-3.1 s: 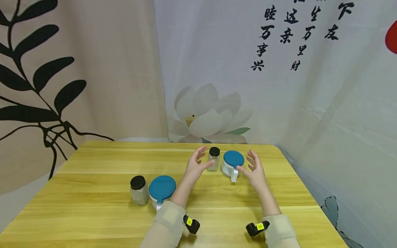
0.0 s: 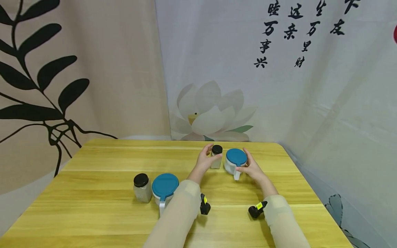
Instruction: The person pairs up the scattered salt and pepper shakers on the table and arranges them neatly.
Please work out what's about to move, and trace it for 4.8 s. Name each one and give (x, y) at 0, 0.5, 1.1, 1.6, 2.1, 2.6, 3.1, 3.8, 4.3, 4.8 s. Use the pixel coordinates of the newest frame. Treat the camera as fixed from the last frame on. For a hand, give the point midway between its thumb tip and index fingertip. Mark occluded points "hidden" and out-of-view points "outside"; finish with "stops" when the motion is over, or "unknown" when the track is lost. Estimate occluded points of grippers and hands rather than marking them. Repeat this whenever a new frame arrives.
small glass shaker with black cap: (216, 157) (216, 157) (216, 157) (216, 157) (215, 158) (215, 159) (216, 161) (217, 163) (218, 165) (217, 168)
white seasoning jar with blue lid and handle: (236, 163) (235, 162) (236, 163) (236, 163) (236, 163) (237, 164) (238, 164) (239, 166) (241, 168) (242, 169)
left hand: (214, 148) (215, 147) (215, 147) (215, 148) (215, 148) (214, 150) (215, 150) (218, 154) (218, 156) (218, 159)
right hand: (236, 157) (235, 156) (234, 157) (234, 158) (234, 158) (235, 159) (237, 159) (237, 161) (239, 163) (239, 164)

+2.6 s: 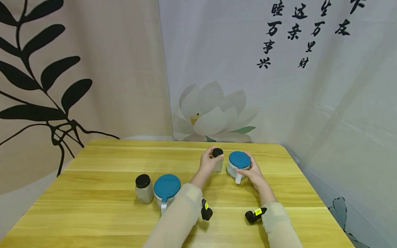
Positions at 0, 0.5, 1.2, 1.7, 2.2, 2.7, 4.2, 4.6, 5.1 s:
small glass shaker with black cap: (217, 161) (218, 162) (219, 164) (220, 166) (219, 169) (219, 171) (216, 178) (216, 181) (215, 184)
white seasoning jar with blue lid and handle: (239, 165) (241, 166) (241, 168) (243, 169) (244, 171) (244, 172) (244, 179) (243, 181) (242, 184)
left hand: (216, 151) (217, 152) (220, 155) (220, 157) (220, 160) (220, 162) (217, 169) (216, 172) (216, 175)
right hand: (237, 160) (239, 160) (240, 162) (241, 164) (242, 166) (243, 167) (243, 174) (243, 176) (242, 179)

